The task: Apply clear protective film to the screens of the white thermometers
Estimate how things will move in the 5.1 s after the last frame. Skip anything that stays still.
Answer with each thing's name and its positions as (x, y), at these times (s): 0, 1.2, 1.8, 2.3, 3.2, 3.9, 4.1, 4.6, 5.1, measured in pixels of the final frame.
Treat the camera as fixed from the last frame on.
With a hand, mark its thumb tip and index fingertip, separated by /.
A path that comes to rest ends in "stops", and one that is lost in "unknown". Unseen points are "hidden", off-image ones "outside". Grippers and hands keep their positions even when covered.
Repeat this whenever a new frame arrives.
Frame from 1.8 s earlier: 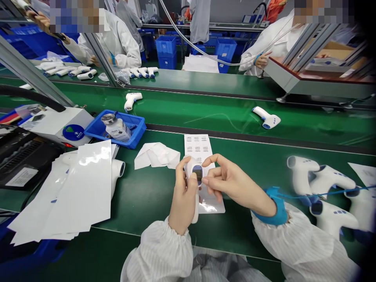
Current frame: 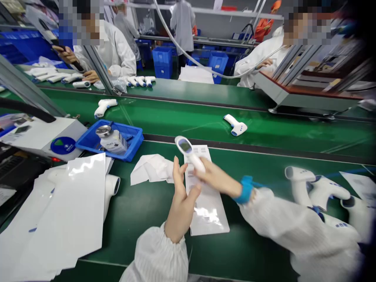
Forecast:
white infrared thermometer: (190, 154) (81, 114) stops
white infrared thermometer: (236, 125) (193, 194) (195, 195) (196, 193) (197, 194) (197, 196) (198, 197) (197, 199) (201, 197)
clear screen film: hidden hidden (200, 174) (197, 186) (197, 185) (196, 185) (196, 185) (194, 185) (199, 187)
left hand: (196, 183)/(179, 160) (202, 189)/(183, 171) (201, 191)/(183, 171) (205, 190)/(188, 169) (204, 196)/(189, 170) (197, 188)/(186, 172) (198, 189)/(187, 172) (203, 199)/(187, 172) (205, 202)/(187, 172)
right hand: (190, 168)/(189, 161) (202, 170)/(199, 170) (201, 174)/(200, 175) (202, 188)/(203, 190) (198, 178)/(199, 181) (199, 179)/(198, 181) (198, 178)/(199, 180) (190, 174)/(188, 178) (198, 172)/(196, 173)

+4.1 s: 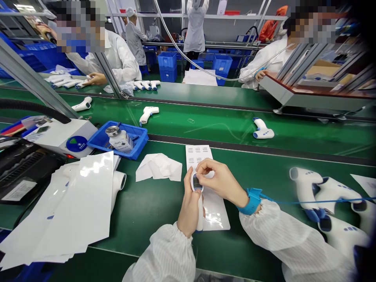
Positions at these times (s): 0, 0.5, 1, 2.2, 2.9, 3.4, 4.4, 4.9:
white infrared thermometer: (198, 190) (196, 190) (200, 189) (123, 107) stops
white infrared thermometer: (263, 130) (263, 130) (263, 130) (209, 156) (186, 189) (185, 190) (208, 207) (209, 208)
clear screen film: hidden hidden hidden (196, 202) (194, 204) (193, 205) (206, 195) (205, 195)
left hand: (199, 186)/(190, 170) (204, 196)/(189, 170) (206, 198)/(189, 170) (196, 175)/(185, 152) (195, 187)/(182, 166) (193, 190)/(184, 166) (210, 203)/(201, 179) (210, 204)/(201, 178)
right hand: (200, 175)/(201, 177) (192, 171)/(190, 175) (200, 168)/(198, 169) (218, 155)/(219, 132) (199, 200)/(193, 202) (199, 210)/(198, 212) (208, 189)/(211, 193) (207, 188)/(209, 191)

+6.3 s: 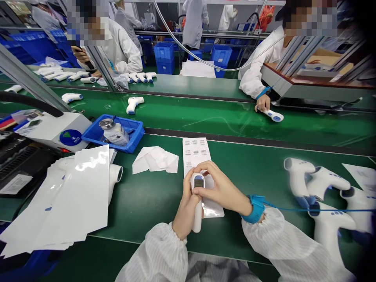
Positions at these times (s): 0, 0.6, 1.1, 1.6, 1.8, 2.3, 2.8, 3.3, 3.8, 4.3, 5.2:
white infrared thermometer: (198, 193) (189, 188) (211, 97) (187, 100) stops
white infrared thermometer: (272, 115) (272, 115) (272, 115) (248, 105) (198, 152) (155, 183) (168, 168) (172, 172) (195, 195) (197, 193) (199, 195)
clear screen film: hidden hidden hidden hidden hidden hidden (190, 177) (197, 204) (198, 184) stops
left hand: (200, 187)/(193, 170) (189, 181)/(177, 163) (203, 184)/(204, 173) (204, 193)/(204, 176) (201, 187)/(189, 157) (174, 169)/(158, 154) (187, 164)/(174, 148) (191, 169)/(176, 149) (204, 194)/(193, 167) (203, 197)/(192, 169) (199, 187)/(188, 170)
right hand: (194, 188)/(195, 175) (196, 180)/(201, 180) (209, 113)/(216, 113) (245, 111)/(244, 112) (213, 148)/(205, 140) (192, 174)/(189, 175) (191, 171)/(190, 175) (200, 206)/(200, 203) (202, 180)/(203, 184) (201, 178)/(201, 180) (201, 178)/(200, 180)

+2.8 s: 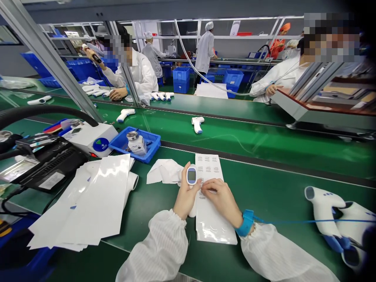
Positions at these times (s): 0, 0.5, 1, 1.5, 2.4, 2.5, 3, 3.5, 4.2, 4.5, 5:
white infrared thermometer: (192, 183) (196, 187) (214, 212) (216, 211) (220, 212) (220, 212) (220, 212) (221, 203) (220, 181) (235, 134) (232, 122)
clear screen film: (201, 193) (209, 223) (212, 202) (212, 202) (211, 201) (211, 201) (211, 201) (211, 201) hidden hidden hidden
left hand: (201, 180)/(189, 163) (204, 186)/(190, 164) (217, 214)/(206, 184) (216, 217)/(205, 186) (212, 206)/(201, 186) (212, 206)/(201, 185) (213, 206)/(202, 186) (217, 218)/(200, 185) (200, 195)/(180, 169) (208, 178)/(193, 162) (208, 191)/(206, 181)
right hand: (203, 188)/(201, 191) (213, 227)/(213, 223) (215, 199)/(217, 203) (215, 196)/(215, 198) (215, 196)/(215, 198) (215, 196)/(215, 198) (212, 198)/(211, 195) (212, 191)/(205, 191) (208, 186)/(204, 174) (207, 151)/(212, 146) (312, 208)/(330, 202)

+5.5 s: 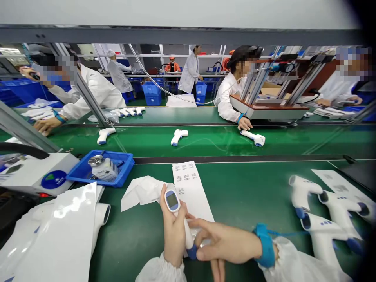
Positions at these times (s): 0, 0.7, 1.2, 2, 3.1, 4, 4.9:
white infrared thermometer: (177, 211) (183, 205) stops
clear screen film: hidden (194, 175) (195, 204) (185, 191) (184, 191) (186, 199) (184, 191)
left hand: (186, 199)/(164, 187) (189, 196)/(175, 184) (191, 196)/(178, 179) (193, 195)/(180, 179) (183, 192)/(179, 183) (188, 205)/(179, 181) (188, 207)/(178, 182)
right hand: (196, 262)/(183, 232) (195, 172)/(194, 173) (200, 206)/(199, 208) (188, 188)/(188, 188) (187, 186)/(186, 187) (185, 199)/(189, 197) (185, 188)/(185, 190)

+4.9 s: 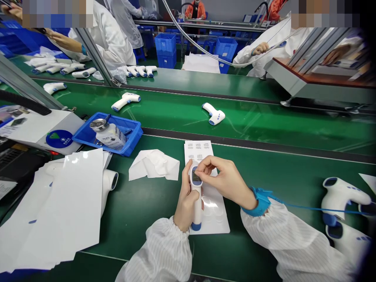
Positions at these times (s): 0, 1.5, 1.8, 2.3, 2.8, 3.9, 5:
white infrared thermometer: (196, 188) (198, 188) (180, 178) (205, 105) (196, 104) stops
white infrared thermometer: (214, 114) (214, 114) (214, 114) (214, 114) (167, 156) (180, 167) (200, 192)
clear screen film: hidden hidden hidden hidden hidden (191, 170) (200, 181)
left hand: (200, 192)/(190, 162) (204, 186)/(191, 162) (188, 172)/(171, 156) (194, 181)/(196, 173) (166, 175)/(144, 151) (189, 162)/(176, 146) (208, 196)/(194, 164)
right hand: (199, 172)/(199, 174) (190, 175)/(190, 166) (189, 178)/(192, 175) (186, 111)/(194, 108) (183, 150)/(172, 140) (195, 177)/(195, 178) (202, 176)/(204, 178)

